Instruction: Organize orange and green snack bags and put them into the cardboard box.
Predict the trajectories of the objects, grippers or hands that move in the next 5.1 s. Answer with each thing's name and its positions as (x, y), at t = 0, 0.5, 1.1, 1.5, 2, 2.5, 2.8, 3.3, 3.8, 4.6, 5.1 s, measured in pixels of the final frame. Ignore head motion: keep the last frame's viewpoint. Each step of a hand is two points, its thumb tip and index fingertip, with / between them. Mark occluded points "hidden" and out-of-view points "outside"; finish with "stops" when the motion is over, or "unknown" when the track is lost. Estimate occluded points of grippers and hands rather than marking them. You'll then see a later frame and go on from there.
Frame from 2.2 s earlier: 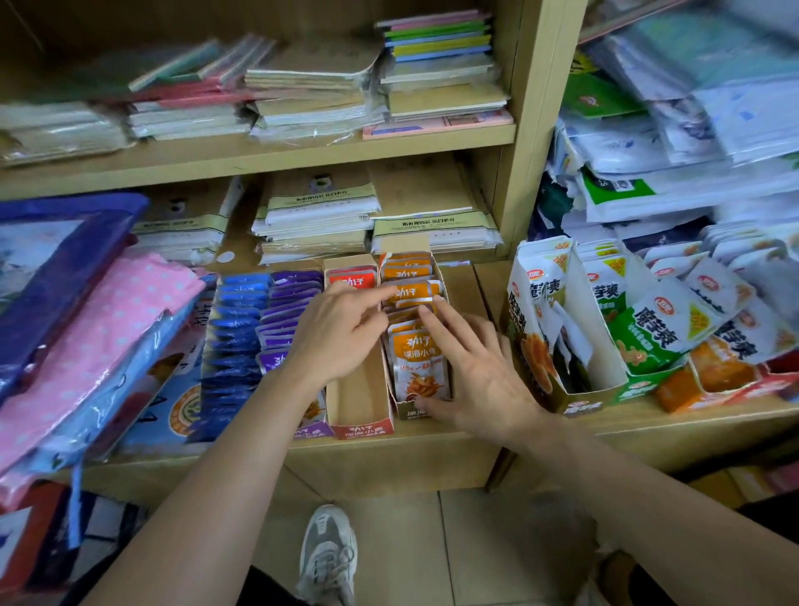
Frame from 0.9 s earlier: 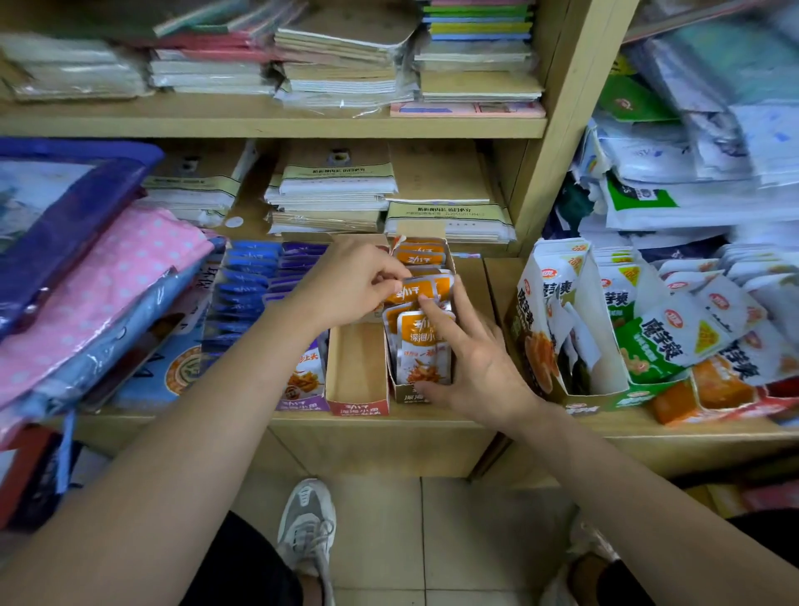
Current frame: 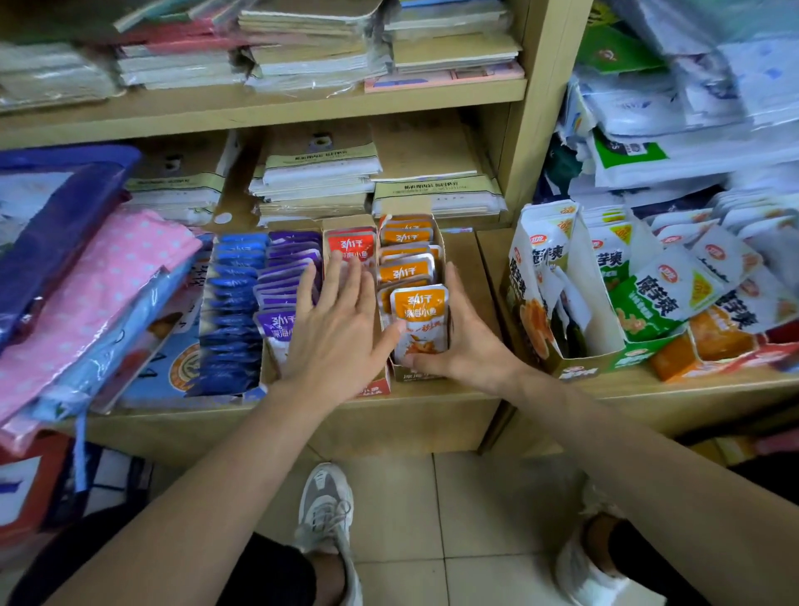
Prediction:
olive and white snack bag: hidden hidden hidden hidden hidden (576, 320) (576, 311) (592, 289) (701, 175) (562, 310) (580, 271)
olive and white snack bag: hidden hidden hidden hidden hidden (571, 293) (578, 281) (552, 283) (571, 312) (560, 253) (540, 218)
left hand: (404, 311)/(361, 269) (415, 293)/(388, 235) (433, 264)/(413, 214) (423, 266)/(407, 217) (477, 350)/(473, 297) (610, 303)/(558, 276) (565, 274)/(563, 277) (561, 258)/(548, 259) (552, 280)/(560, 280) (535, 240)/(548, 235) (506, 198)/(513, 193)
right hand: (395, 364)/(442, 261) (409, 345)/(446, 258) (394, 362)/(439, 270) (398, 352)/(441, 268) (526, 386)/(522, 329) (674, 368)/(670, 340) (604, 324)/(618, 263) (621, 243)/(627, 228) (775, 148)/(769, 146) (581, 267)/(590, 263) (642, 224)/(628, 222)

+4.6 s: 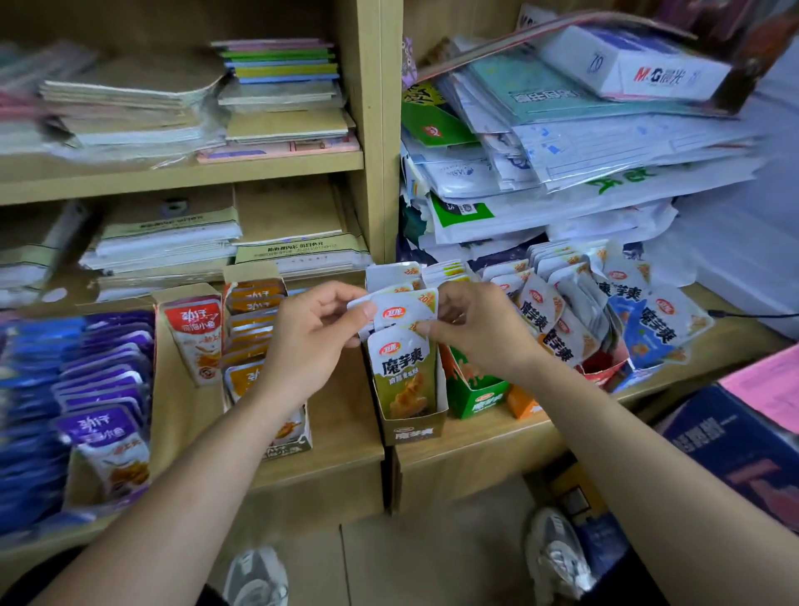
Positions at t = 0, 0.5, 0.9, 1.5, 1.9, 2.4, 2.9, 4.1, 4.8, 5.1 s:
olive and white snack bag: (404, 369) (422, 327) (422, 326) (416, 380) (408, 353) (405, 360) (409, 376) stops
olive and white snack bag: (392, 315) (363, 285) (388, 305) (400, 316) (398, 292) hidden hidden hidden hidden hidden
green and white snack bag: (467, 366) (467, 366) (467, 366) (467, 366) (467, 366) (467, 366) (496, 343) (475, 354) (465, 345) (462, 333)
left hand: (367, 304)/(374, 300) (331, 267)/(332, 263) (383, 273)/(399, 255) (374, 281)/(375, 276) (397, 304)/(399, 299) (403, 313)/(398, 296) (476, 414)/(473, 394) (449, 284)/(452, 278) (456, 312)/(453, 287) (447, 291)/(452, 288)
right hand: (417, 325)/(426, 320) (464, 280)/(453, 279) (460, 292)/(457, 283) (438, 358)/(440, 354) (425, 322)/(434, 327) (508, 294)/(516, 277) (509, 322)/(511, 316) (490, 329)/(495, 315) (487, 344)/(497, 295) (451, 431)/(459, 364)

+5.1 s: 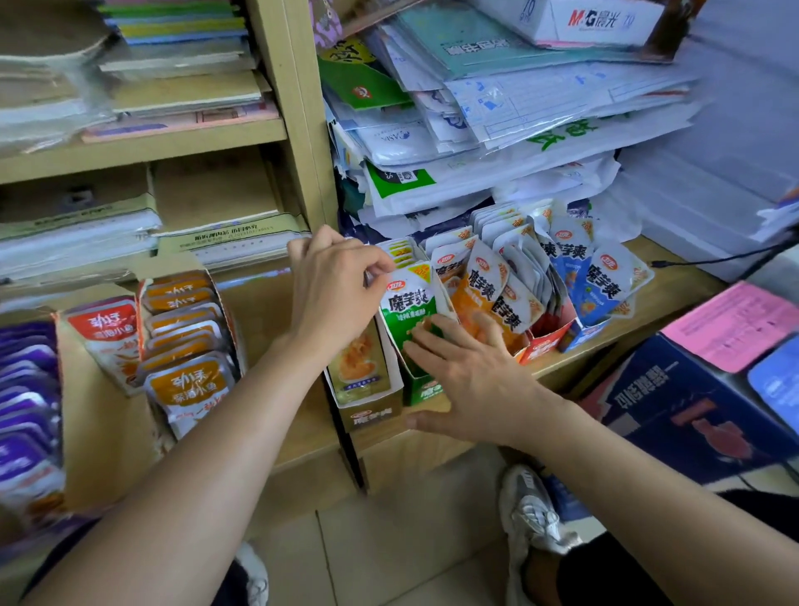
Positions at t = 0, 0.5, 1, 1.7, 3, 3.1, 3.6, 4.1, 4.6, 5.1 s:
green and white snack bag: (409, 310) (405, 303) (416, 327) stops
orange and white snack bag: (481, 285) (481, 285) (481, 285) (485, 306) (446, 289) (445, 284) (471, 293) (499, 322) (456, 262) (449, 237)
orange and white snack bag: (512, 312) (512, 312) (514, 317) (518, 323) (512, 304) (512, 301) (527, 300) (537, 281) (511, 313) (492, 307)
left hand: (388, 268)/(393, 264) (373, 259)/(380, 250) (358, 296)/(367, 277) (506, 263)/(514, 242) (427, 267)/(453, 252) (422, 258)/(455, 246) (461, 254)/(462, 251) (489, 265)/(499, 253) (440, 210)/(437, 197) (415, 192)/(412, 193)
right hand: (402, 414)/(408, 342) (400, 402)/(398, 345) (454, 324)/(456, 326) (552, 307)/(559, 292) (563, 292)/(559, 290) (563, 285)/(560, 282) (583, 274)/(575, 275) (571, 245)/(567, 243) (542, 266)/(541, 252) (494, 303)/(516, 255)

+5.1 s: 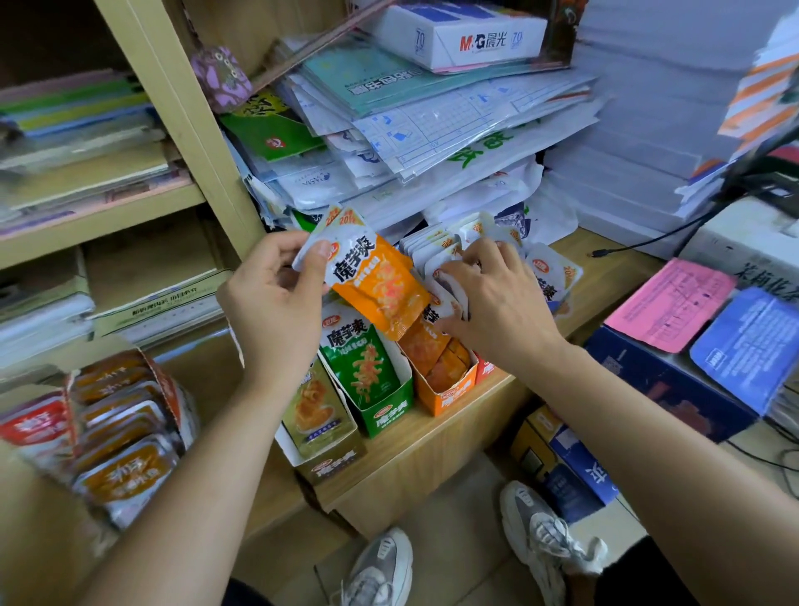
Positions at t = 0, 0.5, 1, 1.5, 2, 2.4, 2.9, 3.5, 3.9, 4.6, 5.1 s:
orange cardboard display box: (446, 385) (446, 385) (446, 385) (446, 385) (446, 385) (446, 385) (446, 385) (446, 385) (446, 385) (445, 382) (461, 402)
orange and white snack bag: (368, 275) (362, 266) (406, 315) (409, 316) (423, 330) (475, 327) (443, 289) (425, 301) (403, 297) (401, 304) (430, 332)
orange and white snack bag: (431, 331) (440, 280) (472, 254) (454, 248) (450, 317) (465, 310) (452, 278) (433, 294) (410, 288) hidden hidden
left hand: (320, 240)/(317, 242) (322, 242)/(315, 245) (381, 271)/(384, 264) (382, 270)/(381, 261) (418, 280)/(401, 268) (380, 287)/(376, 264) (373, 267)/(376, 260) (412, 280)/(403, 220) (397, 274)/(387, 268) (392, 275)/(375, 271) (425, 302)/(405, 303)
right hand: (433, 326)/(447, 275) (470, 250)/(472, 252) (515, 207)/(510, 211) (494, 221)/(489, 219) (442, 299)/(449, 290) (516, 307)/(517, 301) (479, 263)/(491, 272) (438, 261)/(442, 260) (455, 266)/(453, 247) (463, 393)/(468, 356) (500, 424)/(511, 409)

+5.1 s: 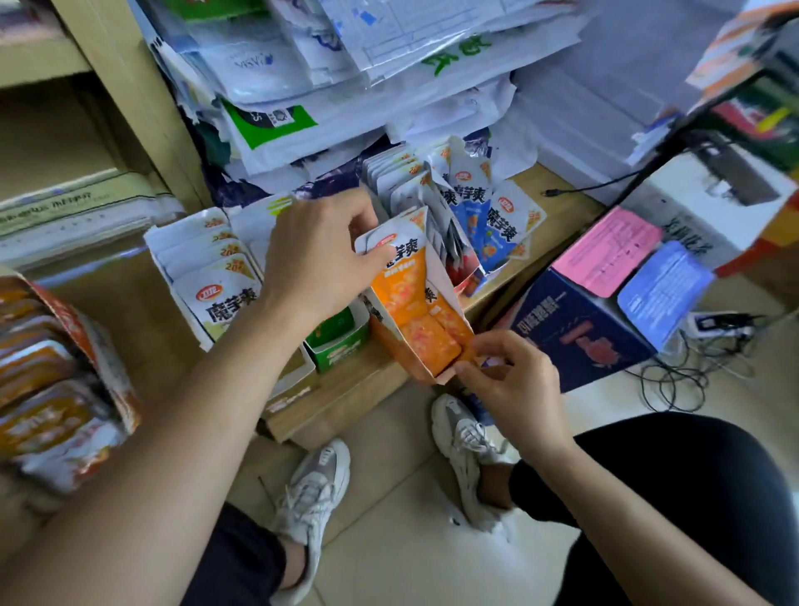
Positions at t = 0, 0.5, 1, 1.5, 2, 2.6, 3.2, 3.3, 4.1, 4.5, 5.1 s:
orange cardboard display box: (422, 344) (447, 363) (447, 354) (430, 355) (429, 352) (430, 365) (435, 360) (435, 353) (420, 336) (435, 350) (431, 352)
orange and white snack bag: (399, 275) (453, 320) (437, 299) (407, 258) (427, 321) (439, 336) (433, 333) (430, 332) hidden hidden hidden
orange and white snack bag: (433, 331) (486, 377) (610, 296) (479, 322) (461, 291) (486, 296) (476, 291) (467, 290) (432, 298) (451, 333) (450, 333)
left hand: (395, 242)/(375, 241) (443, 282)/(417, 286) (418, 260)/(400, 267) (399, 247)/(384, 252) (397, 241)/(388, 259) (420, 262)/(396, 272) (409, 262)/(385, 271) (403, 258)/(380, 266) (418, 275)/(392, 222) (439, 301)/(421, 275) (427, 295)/(403, 277)
right hand: (456, 364)/(468, 350) (480, 372)/(494, 365) (581, 334)/(575, 334) (491, 338)/(494, 337) (470, 301)/(473, 311) (456, 364)/(480, 349) (454, 385)/(471, 346) (471, 364)/(497, 332) (427, 378)/(444, 337) (398, 402)/(454, 332) (418, 407)/(435, 357)

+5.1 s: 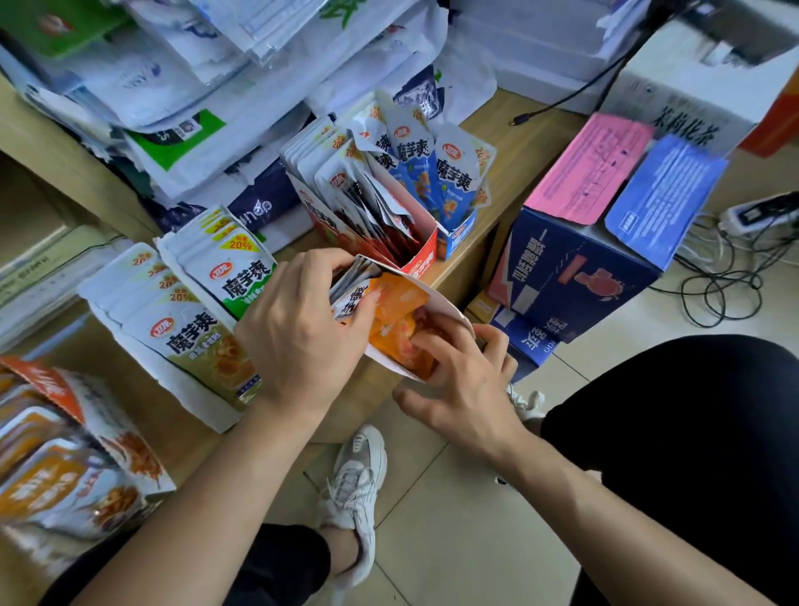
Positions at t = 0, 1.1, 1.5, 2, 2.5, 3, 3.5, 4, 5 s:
orange cardboard display box: (409, 327) (414, 319) (401, 319) (366, 352) (374, 370) stops
orange and white snack bag: (390, 312) (389, 305) (383, 292) (335, 270) (320, 274) (348, 298) (332, 305) hidden hidden
orange and white snack bag: hidden hidden (437, 328) (374, 318) (367, 302) (431, 320) (369, 258) (339, 282) (342, 284)
left hand: (368, 276)/(336, 264) (379, 278)/(341, 251) (379, 274)/(346, 237) (319, 227)/(310, 185) (299, 226)/(306, 215) (308, 244)/(301, 208) (388, 370)/(366, 347) (305, 279)/(264, 225) (309, 245)/(296, 220)
right hand: (396, 390)/(410, 333) (384, 357)/(411, 319) (408, 325)/(414, 323) (367, 304)/(383, 298) (360, 273)/(363, 275) (461, 277)/(452, 266) (403, 286)/(414, 271) (392, 306)/(377, 290) (354, 350)/(368, 337)

